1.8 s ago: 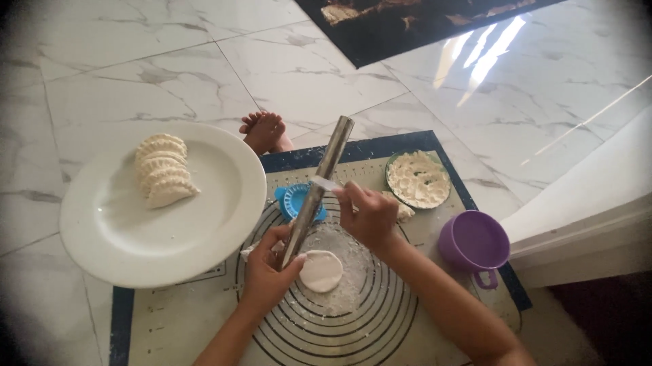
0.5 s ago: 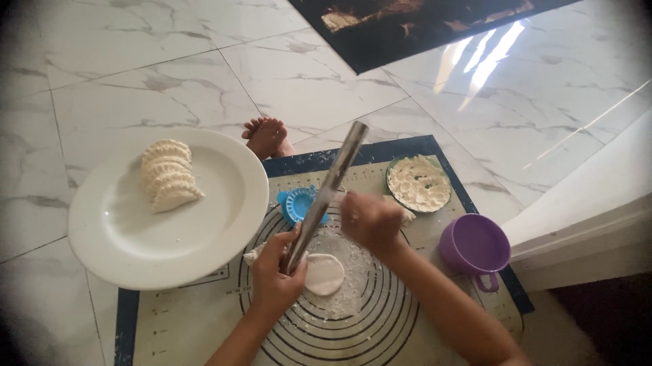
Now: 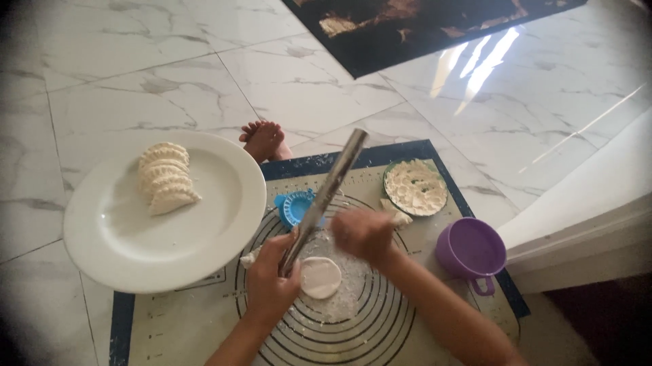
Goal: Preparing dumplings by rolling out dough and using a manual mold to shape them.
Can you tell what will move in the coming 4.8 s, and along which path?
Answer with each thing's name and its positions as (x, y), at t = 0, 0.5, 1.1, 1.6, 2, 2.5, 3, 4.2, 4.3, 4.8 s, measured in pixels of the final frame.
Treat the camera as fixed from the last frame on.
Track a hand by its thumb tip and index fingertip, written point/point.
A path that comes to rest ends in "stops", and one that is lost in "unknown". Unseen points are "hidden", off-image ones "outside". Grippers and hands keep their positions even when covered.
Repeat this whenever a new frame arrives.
translucent plastic scraper: (330, 224) (323, 235) (326, 213) (316, 235) (338, 193) (356, 189) (329, 220) (343, 199) (330, 218) (327, 212)
left hand: (291, 263)/(293, 236) (288, 261)/(278, 232) (278, 257)/(272, 235) (276, 252)/(278, 229) (279, 254)/(274, 232) (313, 261)/(313, 230) (298, 248)/(311, 237) (301, 257)/(306, 241) (303, 255)/(307, 237) (305, 265)/(307, 239)
right hand: (341, 215)/(346, 229) (322, 226)/(336, 237) (336, 209)/(347, 224) (317, 227)/(331, 243) (340, 188)/(351, 206) (358, 187)/(360, 188) (331, 215)/(337, 230) (347, 193)/(353, 212) (331, 211)/(338, 228) (320, 230)/(333, 247)

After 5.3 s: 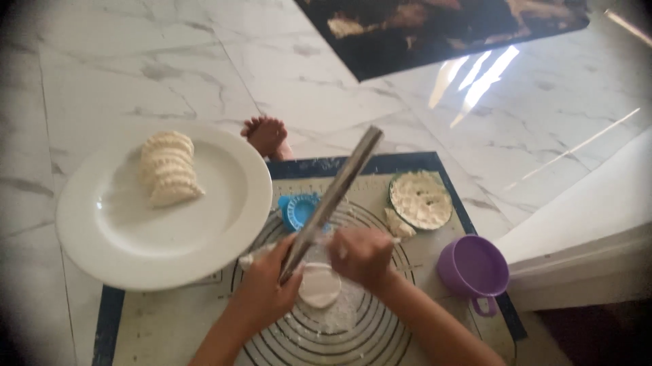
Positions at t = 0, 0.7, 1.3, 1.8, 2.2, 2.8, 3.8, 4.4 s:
steel rolling pin: (328, 204) (327, 207) (320, 205) (319, 222) (319, 220) (320, 219) (330, 235) (324, 229)
translucent plastic scraper: (327, 240) (324, 244) (322, 246) (351, 206) (336, 227) (339, 230) (363, 207) (337, 241)
left hand: (298, 274)/(300, 238) (302, 271)/(304, 239) (301, 271)/(307, 246) (294, 257)/(321, 249) (285, 244)/(301, 279) (287, 246)/(301, 279) (299, 263)/(304, 290) (288, 256)/(301, 286)
right hand: (335, 233)/(343, 251) (314, 237)/(336, 250) (319, 240)/(336, 253) (348, 201)/(356, 222) (345, 220)/(349, 238) (337, 227)/(349, 239) (364, 204)/(370, 226) (333, 232)/(348, 251)

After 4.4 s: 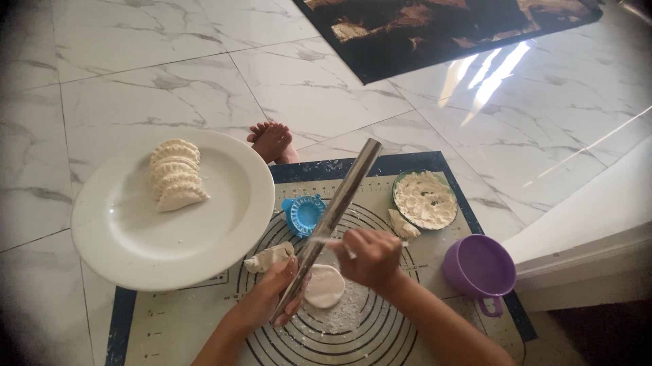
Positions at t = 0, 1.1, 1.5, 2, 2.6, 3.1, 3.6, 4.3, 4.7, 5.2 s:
steel rolling pin: (325, 232) (313, 194) (328, 220) (322, 224) (326, 224) (325, 221) (328, 217) (332, 231) stops
translucent plastic scraper: (338, 243) (357, 245) (335, 271) (349, 271) (335, 275) (346, 285) (335, 272) (365, 269) (355, 274) (345, 278)
left hand: (291, 258)/(304, 287) (293, 246)/(288, 253) (308, 255)/(290, 247) (305, 253)/(290, 245) (306, 253)/(293, 244) (288, 247)/(287, 229) (287, 243)/(287, 223) (307, 258)/(308, 240) (297, 265)/(310, 252) (309, 272)/(310, 258)
right hand: (334, 234)/(350, 253) (373, 239)/(367, 244) (336, 272)/(347, 267) (365, 271)/(364, 268) (352, 276)/(346, 282) (363, 295)/(353, 295) (350, 279)/(340, 280) (372, 266)/(371, 261) (360, 263)/(358, 263) (346, 273)/(342, 272)

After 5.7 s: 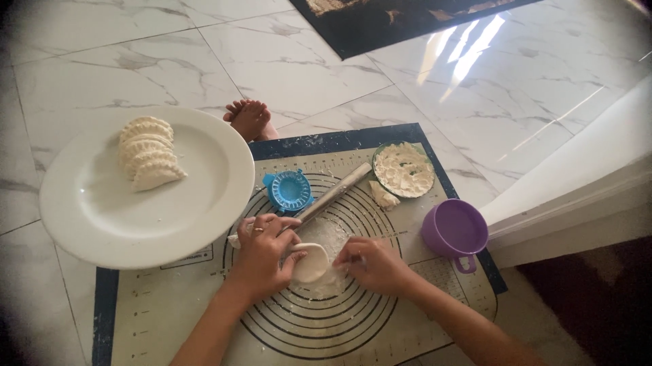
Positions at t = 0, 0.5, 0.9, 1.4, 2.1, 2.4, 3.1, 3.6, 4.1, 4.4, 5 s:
round dough wrapper: (309, 262) (287, 235) (294, 242) (296, 238) (318, 246) (324, 251) (320, 256) (320, 258) (308, 227) (297, 228) (302, 233)
blue dumpling mold: (289, 190) (289, 190) (289, 201) (328, 235) (321, 264) (321, 264) (320, 261) (322, 261) (305, 225) (294, 224) (299, 228)
left hand: (305, 253)/(300, 244) (277, 230)/(278, 227) (285, 236)/(287, 235) (294, 246)/(285, 229) (307, 251)/(297, 229) (305, 255)/(303, 250) (303, 264)/(303, 243) (335, 287)/(311, 230) (316, 262)/(273, 208) (279, 237)/(286, 233) (281, 233)/(288, 235)
right hand: (342, 264)/(338, 267) (310, 207)/(316, 186) (304, 202)/(302, 178) (336, 218)/(329, 211) (326, 245)/(322, 236) (332, 245)/(326, 239) (333, 253)/(326, 237) (330, 249)/(335, 234) (317, 220)/(317, 206) (308, 219)/(303, 201) (305, 230)/(304, 217)

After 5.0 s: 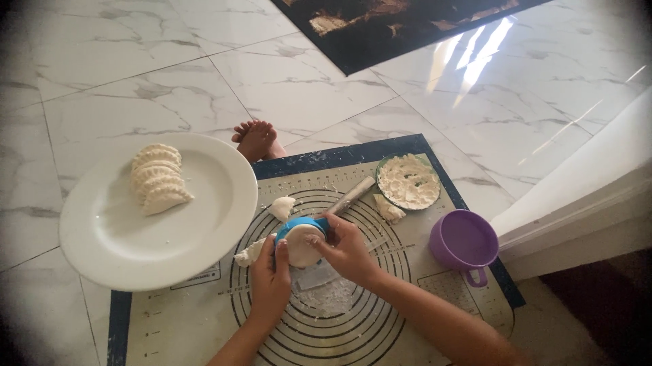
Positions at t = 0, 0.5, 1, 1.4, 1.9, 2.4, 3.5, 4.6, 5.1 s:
round dough wrapper: (303, 245) (299, 243) (310, 244) (314, 240) (310, 243) (316, 249) (331, 261) (340, 270) (337, 266)
blue dumpling mold: (301, 240) (296, 238) (305, 244) (308, 245) (303, 247) (311, 252) (328, 263) (336, 270) (333, 267)
left hand: (284, 245)/(291, 247) (276, 245)/(285, 252) (272, 254)/(284, 240) (302, 261)/(304, 237) (307, 264)/(306, 239) (318, 266)/(304, 250) (326, 279)/(323, 261) (336, 289)/(331, 269) (331, 286)/(328, 265)
right hand: (306, 242)/(306, 229) (306, 250)/(303, 220) (310, 244)/(312, 218) (308, 242)/(309, 214) (330, 226)/(311, 211) (348, 233)/(306, 217) (347, 225)/(326, 245) (344, 237)/(336, 254) (348, 230)/(331, 250)

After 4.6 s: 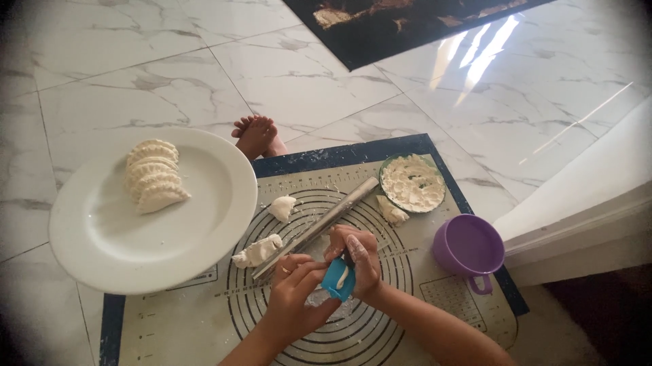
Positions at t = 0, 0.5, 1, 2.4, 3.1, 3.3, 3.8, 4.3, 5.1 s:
round dough wrapper: (342, 278) (339, 274) hidden hidden hidden hidden hidden (299, 266) (301, 263)
blue dumpling mold: (338, 279) (335, 275) (294, 275) (287, 255) (287, 254) (290, 256) (288, 260) (289, 267) (286, 272)
left hand: (337, 296)/(332, 276) (333, 293)/(330, 272) (293, 279)/(301, 261) (280, 251)/(284, 243) (279, 249)/(283, 238) (284, 252)/(288, 242) (291, 259)/(287, 239) (299, 285)/(295, 275) (268, 283)/(284, 242)
right hand: (347, 245)/(339, 261) (351, 236)/(334, 257) (303, 267)/(290, 259) (294, 286)/(302, 246) (296, 277)/(305, 250) (303, 272)/(310, 258) (303, 273)/(308, 253) (315, 258)/(318, 267) (313, 244)/(317, 235)

